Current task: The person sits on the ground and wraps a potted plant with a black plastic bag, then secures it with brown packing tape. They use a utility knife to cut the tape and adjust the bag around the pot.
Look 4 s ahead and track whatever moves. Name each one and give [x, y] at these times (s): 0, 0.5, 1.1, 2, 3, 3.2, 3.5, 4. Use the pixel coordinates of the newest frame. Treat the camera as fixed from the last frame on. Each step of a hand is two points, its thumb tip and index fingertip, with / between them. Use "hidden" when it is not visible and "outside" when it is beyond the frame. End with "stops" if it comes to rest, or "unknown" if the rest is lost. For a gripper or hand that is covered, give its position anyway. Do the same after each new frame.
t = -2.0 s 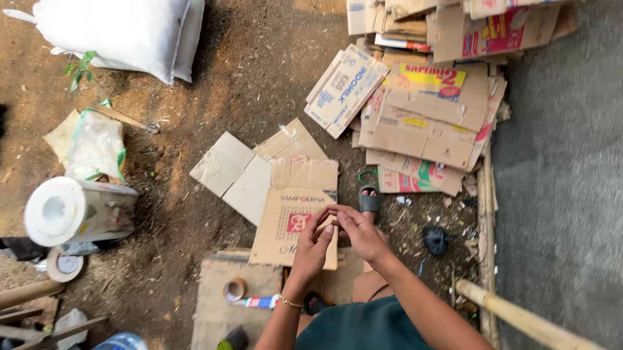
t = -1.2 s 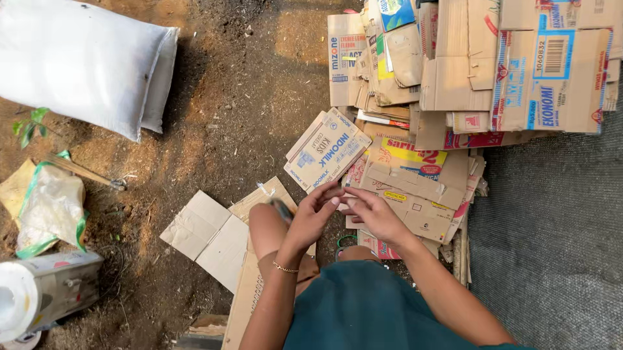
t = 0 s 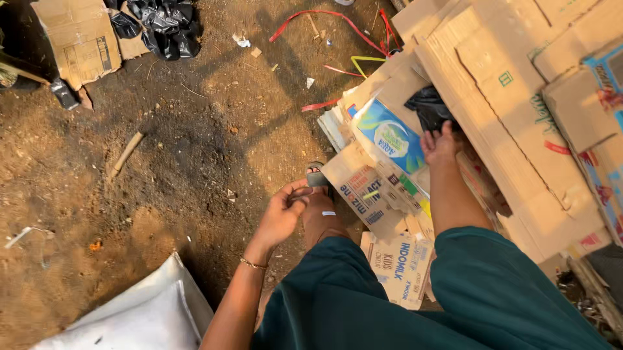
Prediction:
black plastic bag: [430, 108] [298, 132] [412, 132] outside outside outside outside outside
left hand: [304, 205]/[306, 183] [302, 117]/[308, 116] [394, 131]/[399, 132] outside outside outside outside outside
right hand: [446, 116]/[439, 123] [298, 165]/[295, 164] [403, 200]/[412, 199] outside outside outside outside outside

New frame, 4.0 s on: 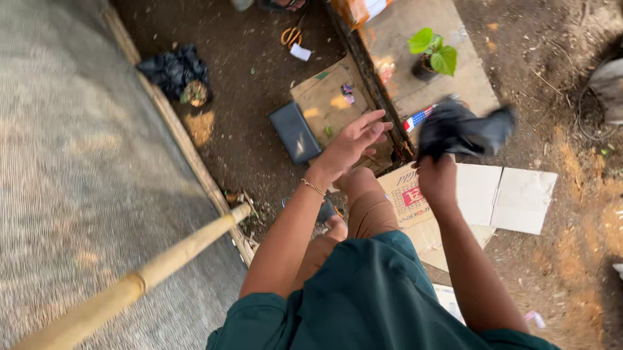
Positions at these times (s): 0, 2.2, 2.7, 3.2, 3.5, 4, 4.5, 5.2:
black plastic bag: [461, 131] [452, 51] [432, 37] [425, 51] [410, 62] [404, 78] [400, 90] [395, 83]
right hand: [430, 154]/[424, 143] [461, 17]/[470, 26] [451, 60]/[466, 55] [437, 62]/[449, 61] [397, 70]/[408, 67] [382, 83]/[402, 76] [384, 97]/[398, 92] [403, 83]/[414, 77]

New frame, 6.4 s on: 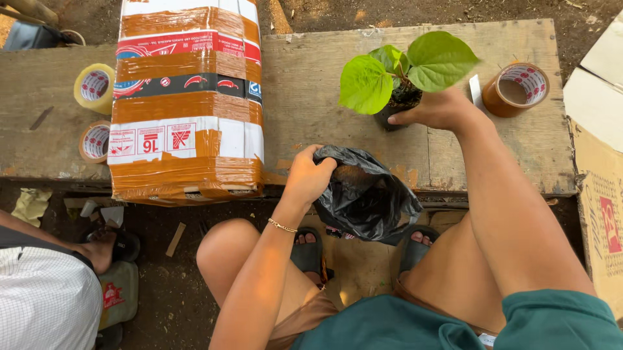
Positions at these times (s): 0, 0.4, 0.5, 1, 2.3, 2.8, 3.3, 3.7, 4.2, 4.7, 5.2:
black plastic bag: [365, 194] [371, 185] [369, 186] [381, 135] [386, 154] [376, 161] [384, 151] [381, 149] [378, 143] [371, 143] [373, 140]
small potted plant with green leaves: [401, 89] [396, 90] [397, 93] [482, 71] [397, 98] [376, 118] [377, 124] [379, 126] [372, 123] stops
left hand: [332, 160]/[333, 153] [340, 150]/[341, 141] [341, 148]/[343, 137] [338, 115]/[337, 118] [360, 124]/[361, 120] [348, 122]/[351, 119] [345, 124]/[342, 120] [340, 133]/[334, 131] [314, 110]/[316, 101] [341, 116]/[338, 105] [354, 119]/[350, 110]
right hand: [390, 123]/[401, 68] [379, 114]/[402, 71] [381, 113]/[406, 66] [459, 76]/[481, 43] [379, 133]/[404, 94] [361, 139]/[385, 99] [416, 118]/[411, 105] [415, 117]/[415, 113] [424, 86]/[413, 85] [418, 118]/[415, 108] [403, 98]/[406, 107]

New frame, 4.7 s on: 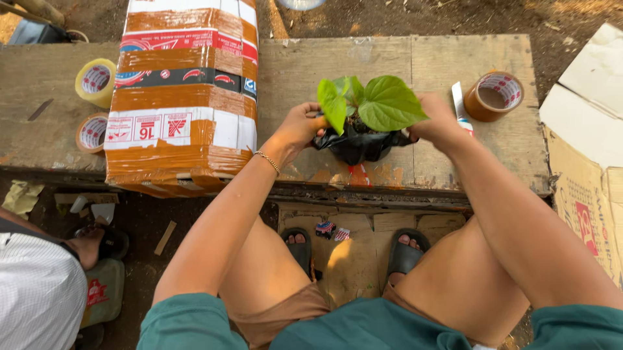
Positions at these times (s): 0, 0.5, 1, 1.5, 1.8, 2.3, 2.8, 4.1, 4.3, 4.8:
black plastic bag: [362, 145] [363, 142] [370, 137] [365, 138] [367, 133] [364, 133] [363, 135] stops
left hand: [333, 118]/[331, 108] [346, 121]/[342, 113] [332, 98]/[308, 101] [333, 100]/[344, 100] [333, 93]/[342, 90] [336, 90]/[343, 88] [319, 103]/[321, 103] [316, 109]/[316, 106] [326, 119]/[329, 108] [339, 139]/[329, 111]
right hand: [407, 123]/[404, 113] [393, 102]/[396, 112] [404, 111]/[407, 120] [384, 89]/[379, 97] [395, 86]/[385, 90] [389, 83]/[381, 90] [414, 96]/[411, 102] [425, 100]/[419, 96] [410, 114]/[411, 100] [401, 137]/[407, 111]

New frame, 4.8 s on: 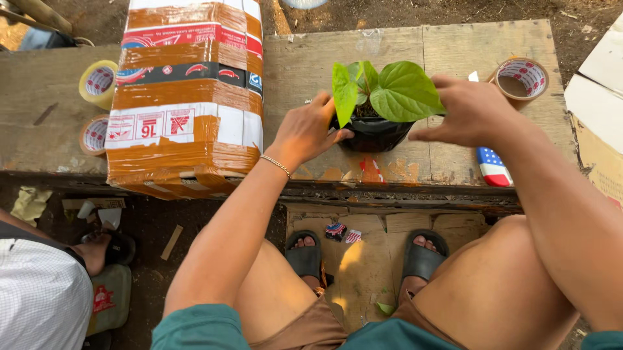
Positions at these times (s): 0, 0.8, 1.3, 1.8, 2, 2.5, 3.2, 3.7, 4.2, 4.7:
black plastic bag: [375, 134] [377, 129] [377, 127] [373, 127] [373, 128] [378, 124] [380, 127] [395, 125] [396, 140] [393, 137]
small potted plant with green leaves: [373, 106] [377, 101] [376, 97] [374, 93] [373, 96] [377, 91] [381, 95] [391, 98] [397, 111] [391, 108]
left hand: [349, 134]/[338, 105] [342, 115]/[333, 98] [344, 108]/[333, 91] [342, 107]/[331, 91] [341, 105]/[332, 88] [339, 107]/[329, 96] [346, 108]/[337, 96] [367, 128]/[364, 116] [365, 157]/[382, 156] [380, 145]/[397, 148]
right hand: [416, 130]/[421, 103] [427, 109]/[413, 86] [419, 111]/[416, 104] [430, 118]/[399, 107] [428, 108]/[402, 115] [442, 103]/[410, 103] [429, 108]/[426, 100] [432, 78]/[428, 92] [424, 62]/[412, 71] [419, 57]/[406, 67]

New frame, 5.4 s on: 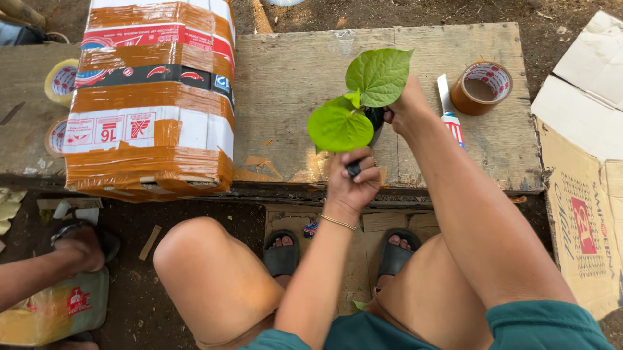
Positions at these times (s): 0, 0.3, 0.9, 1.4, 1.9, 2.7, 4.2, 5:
black plastic bag: [370, 131] [352, 129] [339, 122] [334, 121] [334, 111] [355, 111] [344, 137] [346, 139]
small potted plant with green leaves: [358, 107] [345, 104] [333, 98] [338, 95] [343, 88] [344, 80] [350, 107] [353, 108]
left hand: [340, 140]/[348, 149] [325, 125]/[320, 131] [318, 119]/[317, 104] [337, 135]/[334, 112] [350, 130]/[341, 106] [341, 114]/[339, 102] [337, 112]/[342, 99] [331, 117]/[327, 105]
right hand: [381, 71]/[378, 78] [378, 80]/[384, 88] [365, 98]/[359, 102] [366, 99]/[362, 105] [354, 125]/[353, 120] [326, 135]/[322, 112] [362, 97]/[362, 91] [372, 99]/[364, 95]

